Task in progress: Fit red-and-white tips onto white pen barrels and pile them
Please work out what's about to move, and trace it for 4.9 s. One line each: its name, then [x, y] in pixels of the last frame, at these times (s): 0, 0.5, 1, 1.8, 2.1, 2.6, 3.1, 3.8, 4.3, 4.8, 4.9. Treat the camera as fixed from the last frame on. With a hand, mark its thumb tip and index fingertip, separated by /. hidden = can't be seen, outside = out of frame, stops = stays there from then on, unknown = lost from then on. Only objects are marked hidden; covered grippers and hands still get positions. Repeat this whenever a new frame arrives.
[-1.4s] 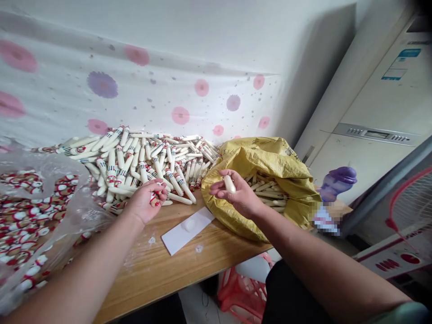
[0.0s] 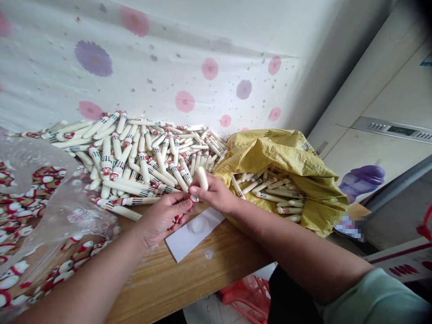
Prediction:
white pen barrel: [202, 179] [210, 205] [227, 182] [227, 177] [224, 183] [218, 187] [214, 183] hidden hidden hidden hidden
white pen barrel: hidden hidden hidden hidden hidden hidden hidden hidden [244, 189] [206, 208] [208, 207]
handful of red-and-white tips: [181, 211] [179, 198] [186, 200] [185, 199] [187, 205] [185, 203] [181, 201] [173, 192] [178, 198] stops
left hand: [195, 201]/[193, 204] [192, 197]/[188, 200] [197, 203]/[195, 202] [193, 200]/[189, 205] [197, 206]/[194, 212] [194, 205]/[191, 208] [189, 199]/[184, 202] [187, 193]/[184, 188] [191, 199]/[185, 197] [190, 198]/[188, 195] [191, 199]/[187, 200]
right hand: [191, 189]/[194, 193] [199, 216]/[205, 213] [214, 181]/[220, 188] [215, 173]/[223, 178] [208, 181]/[216, 188] [209, 186]/[213, 187] [208, 172]/[213, 174] [239, 190]/[234, 187] [233, 197]/[233, 195] [196, 218]/[202, 218] [197, 217]/[202, 217]

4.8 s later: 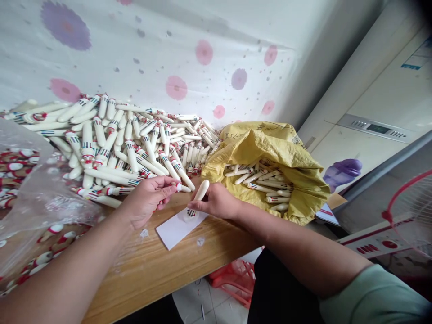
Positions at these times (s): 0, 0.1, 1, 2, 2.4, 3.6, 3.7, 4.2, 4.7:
white pen barrel: [198, 197] [200, 196] [218, 177] [107, 67] hidden hidden hidden hidden hidden
white pen barrel: hidden hidden hidden hidden hidden [202, 193] [202, 195] [221, 174] [219, 178]
handful of red-and-white tips: [170, 191] [171, 189] [176, 194] [153, 193] [151, 195] [161, 185] [159, 184] [169, 189] [170, 192]
left hand: [182, 187]/[179, 185] [183, 188]/[179, 189] [186, 193]/[177, 193] [160, 177]/[158, 178] [164, 183]/[159, 177] [181, 184]/[174, 190] [181, 184]/[176, 187] [186, 192]/[182, 191] [187, 194]/[183, 194]
right hand: [188, 207]/[194, 207] [189, 206]/[194, 206] [210, 175]/[215, 179] [141, 63]/[150, 71] [243, 178]/[236, 178] [195, 199]/[199, 199] [194, 200]/[198, 200] [216, 173]/[219, 172] [217, 174]/[224, 176]

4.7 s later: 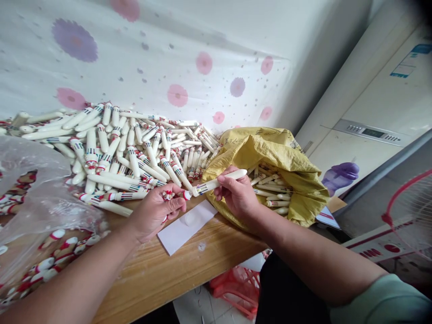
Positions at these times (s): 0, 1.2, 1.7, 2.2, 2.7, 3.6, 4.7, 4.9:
white pen barrel: [220, 182] [212, 198] [202, 193] hidden hidden hidden hidden hidden
white pen barrel: hidden hidden hidden hidden hidden [204, 198] [219, 186] [219, 191]
handful of red-and-white tips: [172, 196] [171, 196] [165, 192] [153, 201] [168, 190] [174, 195] [172, 202] [179, 202]
left hand: [190, 198]/[185, 199] [191, 194]/[185, 202] [181, 184]/[177, 191] [168, 177]/[167, 183] [180, 184]/[177, 188] [185, 193]/[181, 195] [184, 196]/[179, 197] [190, 198]/[184, 200]
right hand: [218, 178]/[226, 180] [217, 206]/[210, 196] [204, 196]/[201, 194] [183, 114]/[177, 113] [253, 188]/[245, 184] [194, 200]/[202, 199] [225, 187]/[230, 183] [224, 197]/[222, 189]

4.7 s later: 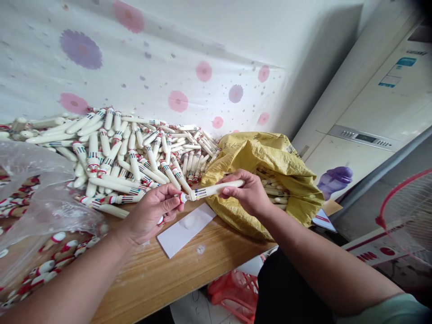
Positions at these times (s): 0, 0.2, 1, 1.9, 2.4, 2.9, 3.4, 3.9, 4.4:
white pen barrel: [217, 189] [218, 194] [157, 122] hidden hidden hidden hidden hidden hidden
white pen barrel: hidden hidden hidden hidden hidden hidden [263, 174] [210, 198] [200, 200]
handful of red-and-white tips: [173, 204] [179, 205] [150, 201] [158, 195] [155, 190] [161, 197] [166, 194] [174, 192] [174, 192]
left hand: [184, 199]/[179, 200] [190, 201]/[184, 202] [162, 185]/[157, 185] [160, 185]/[162, 186] [161, 182]/[161, 181] [173, 183]/[168, 188] [179, 190]/[176, 188] [184, 193]/[180, 187] [185, 194]/[180, 198]
right hand: [223, 190]/[228, 186] [222, 200]/[221, 192] [178, 127]/[179, 124] [232, 174]/[230, 177] unknown

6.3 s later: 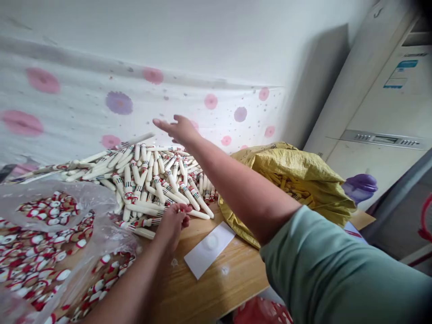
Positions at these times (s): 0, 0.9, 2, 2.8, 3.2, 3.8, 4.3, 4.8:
white pen barrel: hidden [270, 192] [237, 203] [232, 203] [141, 148] hidden hidden hidden
handful of red-and-white tips: [182, 213] [190, 207] [209, 224] [209, 224] [181, 210] [190, 209] [193, 212] [197, 217]
left hand: [193, 208]/[188, 208] [200, 203]/[197, 207] [213, 228]/[204, 234] [217, 230]/[212, 236] [190, 214]/[187, 205] [202, 206]/[196, 208] [206, 209]/[198, 212] [209, 213]/[203, 215]

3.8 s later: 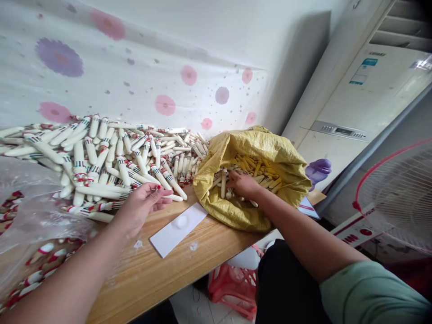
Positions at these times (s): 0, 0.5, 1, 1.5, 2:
white pen barrel: hidden [192, 202] [184, 207] [204, 195] [203, 197]
handful of red-and-white tips: [155, 192] [158, 195] [162, 200] [173, 198] [177, 202]
left hand: [169, 188]/[163, 192] [173, 192]/[166, 196] [176, 196]/[170, 198] [175, 198]/[174, 202] [180, 201]/[176, 206]
right hand: [232, 187]/[229, 188] [189, 203]/[195, 205] [182, 208]/[188, 211] [203, 199]/[200, 194] [199, 199]/[199, 197]

